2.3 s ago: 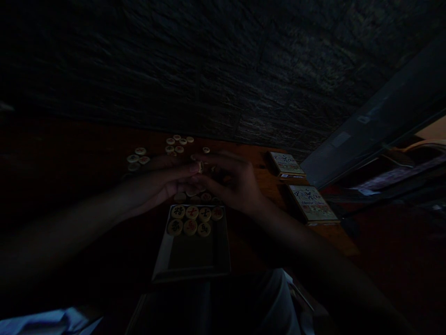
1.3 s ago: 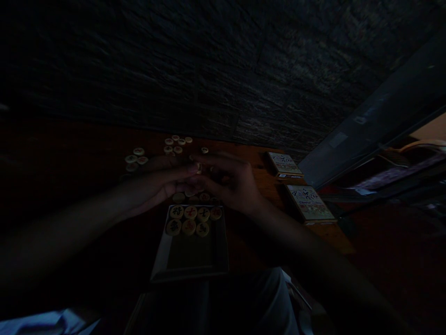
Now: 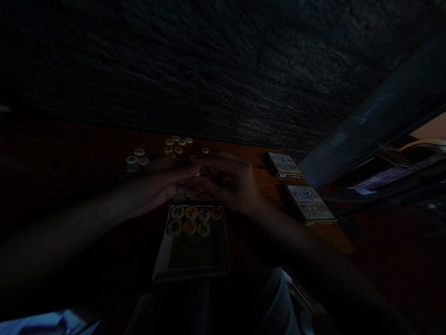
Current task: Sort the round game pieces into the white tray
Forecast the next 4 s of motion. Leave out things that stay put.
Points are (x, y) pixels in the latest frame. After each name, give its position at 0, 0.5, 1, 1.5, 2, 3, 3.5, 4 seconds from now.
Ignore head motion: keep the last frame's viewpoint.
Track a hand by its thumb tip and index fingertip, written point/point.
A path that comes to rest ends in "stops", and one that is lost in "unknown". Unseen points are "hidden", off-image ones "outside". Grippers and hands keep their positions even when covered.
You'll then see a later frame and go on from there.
left hand: (201, 169)/(207, 170) (200, 166)/(206, 168) (197, 167)/(205, 166) (198, 168)/(205, 166) (199, 166)/(201, 161) (202, 168)/(199, 164) (205, 173)/(201, 163) (201, 168)/(203, 161)
right hand: (196, 181)/(191, 163) (196, 181)/(190, 160) (198, 177)/(193, 161) (197, 178)/(193, 160) (199, 178)/(195, 159) (195, 169)/(195, 168) stops

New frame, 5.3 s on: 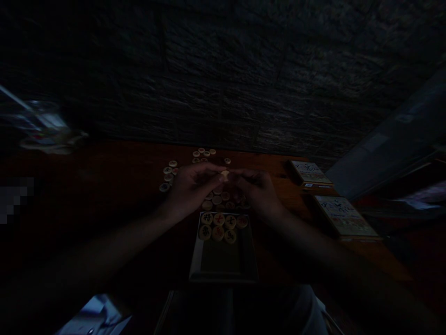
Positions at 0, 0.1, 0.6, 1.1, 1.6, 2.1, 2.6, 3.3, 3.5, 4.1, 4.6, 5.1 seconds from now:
round wooden Chinese chess piece: (225, 174) (225, 175) (226, 178) (225, 176) (226, 175) (224, 176) (227, 176) (229, 174) (229, 175) (245, 202) hidden hidden
left hand: (229, 177)/(228, 172) (228, 174)/(228, 172) (231, 187)/(229, 176) (230, 180)/(230, 173) (229, 174)/(225, 172) (226, 174)/(227, 174) (226, 171)/(229, 176) (220, 164)/(216, 169) (217, 160)/(217, 171) (213, 164)/(217, 176) stops
right hand: (225, 176)/(222, 175) (224, 179)/(222, 175) (223, 180)/(222, 180) (226, 178)/(223, 175) (225, 183)/(223, 173) (224, 186)/(222, 170) (228, 183)/(223, 173) (230, 181)/(228, 171) (230, 182)/(228, 171) (243, 212)/(231, 203) (246, 242)/(226, 239) (247, 245)/(224, 243)

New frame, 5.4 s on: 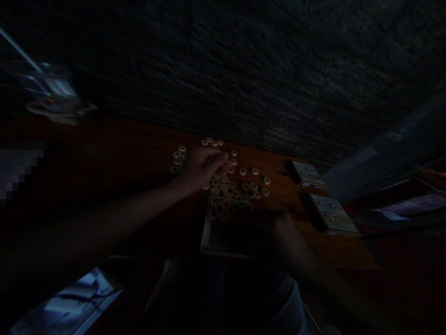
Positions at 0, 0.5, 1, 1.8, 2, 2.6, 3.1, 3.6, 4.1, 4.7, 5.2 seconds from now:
left hand: (228, 154)/(230, 165) (229, 155)/(230, 166) (228, 154)/(229, 165) (220, 148)/(222, 157) (224, 147)/(224, 156) (229, 143)/(238, 133) (225, 162)/(226, 164) (224, 162)/(223, 166) (223, 162)/(223, 166) (224, 166)/(223, 170) (223, 168)/(223, 171)
right hand: (249, 228)/(230, 222) (245, 229)/(230, 222) (260, 227)/(244, 219) (256, 162)/(253, 166) (256, 161)/(252, 165) (258, 162)/(252, 165) (251, 168)/(246, 168) (257, 211)/(251, 203) (253, 211)/(247, 204) (253, 173)/(248, 172) (252, 188)/(245, 183)

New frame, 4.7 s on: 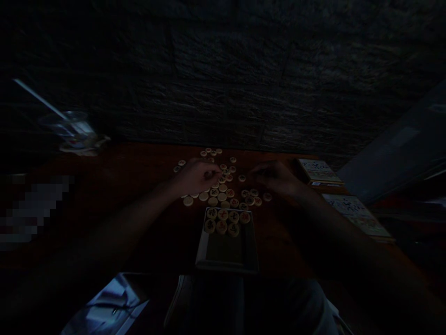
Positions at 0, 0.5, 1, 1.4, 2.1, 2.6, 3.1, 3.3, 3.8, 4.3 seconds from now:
left hand: (220, 174)/(220, 178) (219, 176)/(221, 179) (219, 176)/(220, 180) (219, 176)/(219, 180) (218, 176)/(219, 179) (218, 176)/(218, 180) (218, 173)/(215, 179) (216, 170)/(217, 174) (207, 160)/(210, 162) (212, 163)/(217, 162)
right hand: (252, 178)/(248, 177) (252, 194)/(245, 189) (260, 202)/(258, 199) (259, 204)/(258, 201) (265, 188)/(262, 189) (259, 207)/(257, 201) (260, 192)/(254, 190) (265, 174)/(261, 175) (268, 172)/(262, 174) (256, 170)/(249, 168)

